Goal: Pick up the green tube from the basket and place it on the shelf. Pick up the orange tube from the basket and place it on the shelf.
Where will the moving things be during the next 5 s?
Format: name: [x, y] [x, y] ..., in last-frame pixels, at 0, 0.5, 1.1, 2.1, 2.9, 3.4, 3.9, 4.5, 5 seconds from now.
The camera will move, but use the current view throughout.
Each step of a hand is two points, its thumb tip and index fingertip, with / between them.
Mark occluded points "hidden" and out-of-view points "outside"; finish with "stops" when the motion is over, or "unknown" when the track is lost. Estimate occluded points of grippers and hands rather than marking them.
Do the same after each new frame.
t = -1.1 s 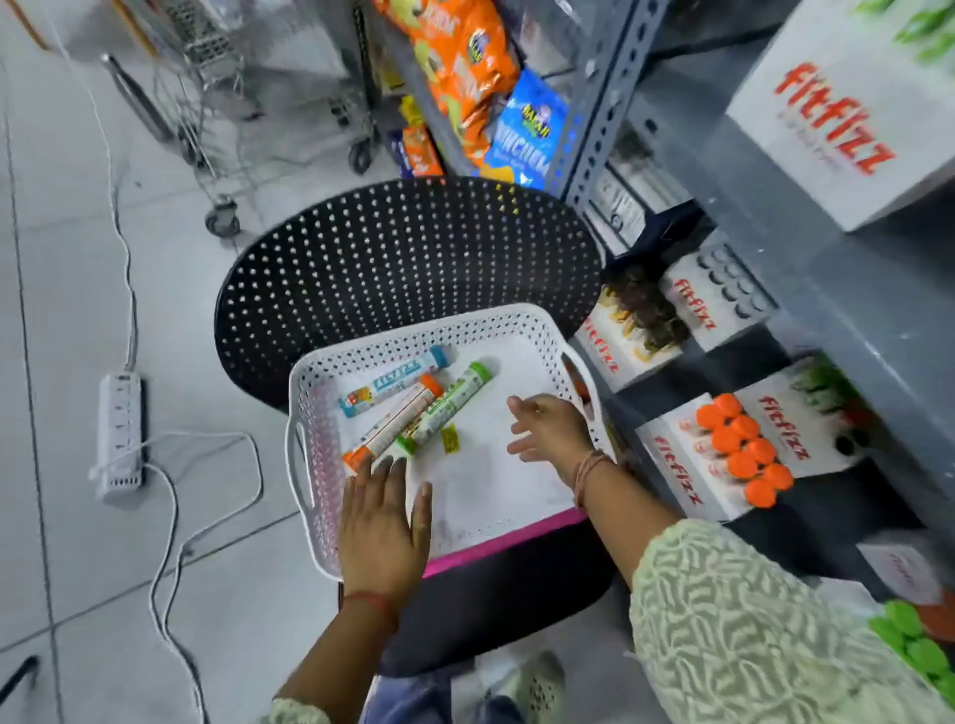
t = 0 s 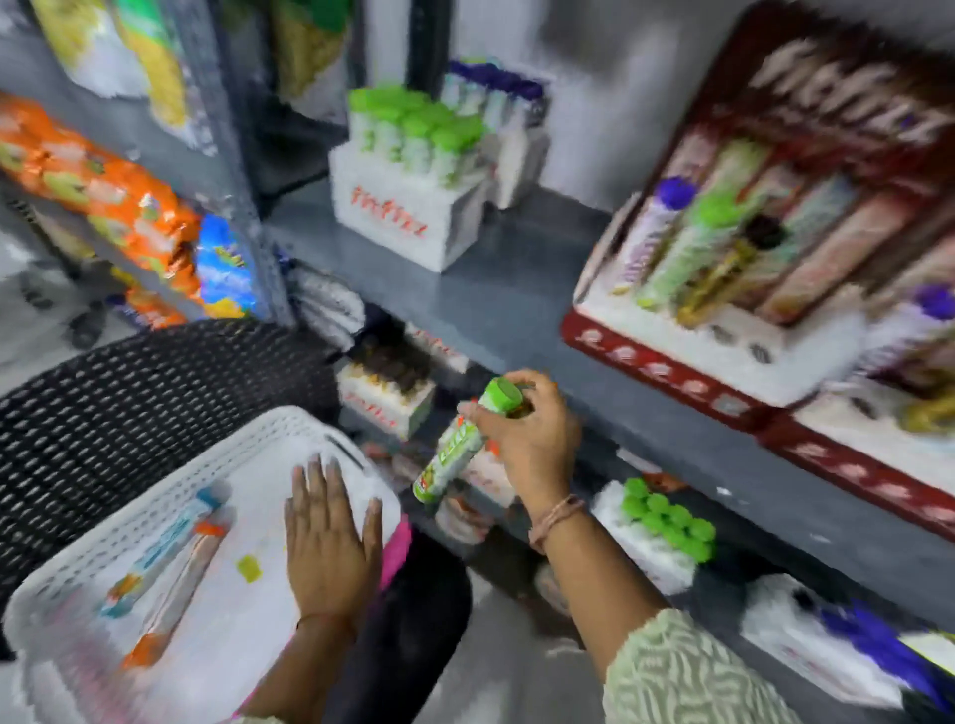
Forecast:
green Fitfizz tube: [466, 440] outside outside outside stops
orange and white Fitfizz tube: [175, 594] [175, 594] [175, 594] [175, 594] [175, 594] [193, 586] [524, 455] [907, 377] [874, 324]
left hand: [375, 489]/[335, 473] [768, 469]/[701, 407] [794, 490]/[724, 401] [744, 469]/[707, 399] [196, 670]/[135, 665] [182, 679]/[115, 674] [429, 487]/[381, 449] [720, 454]/[651, 380] [712, 454]/[651, 374]
right hand: [459, 407]/[498, 388] [933, 363]/outside outside outside [244, 535]/[265, 525] [206, 539]/[216, 535] [546, 414]/[569, 398] [897, 305]/[952, 295] [900, 265]/[883, 250]

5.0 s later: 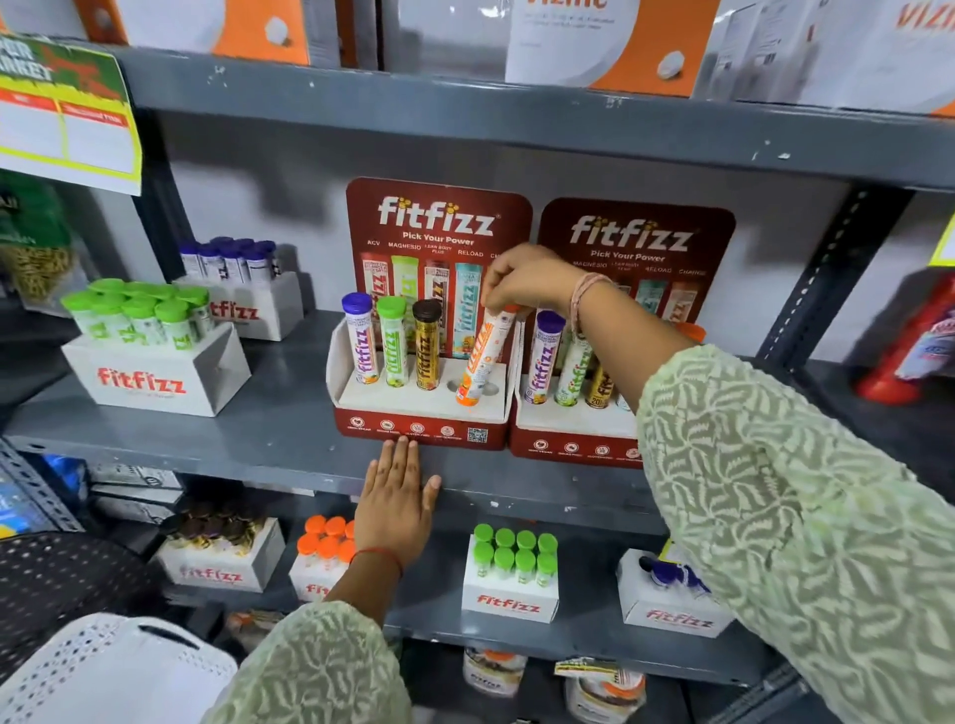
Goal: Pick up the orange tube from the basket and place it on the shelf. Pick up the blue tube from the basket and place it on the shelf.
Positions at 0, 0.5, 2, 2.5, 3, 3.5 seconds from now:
blue Fitfizz tube: outside outside outside outside [394, 420] [459, 332]
left hand: [433, 482]/[407, 436] [432, 475]/[408, 436] outside outside [350, 485]/[316, 465] [414, 464]/[392, 439]
right hand: [488, 311]/[480, 305] [502, 309]/[481, 282] outside outside/[27, 707] [351, 373]/[388, 381] [451, 288]/[465, 273]

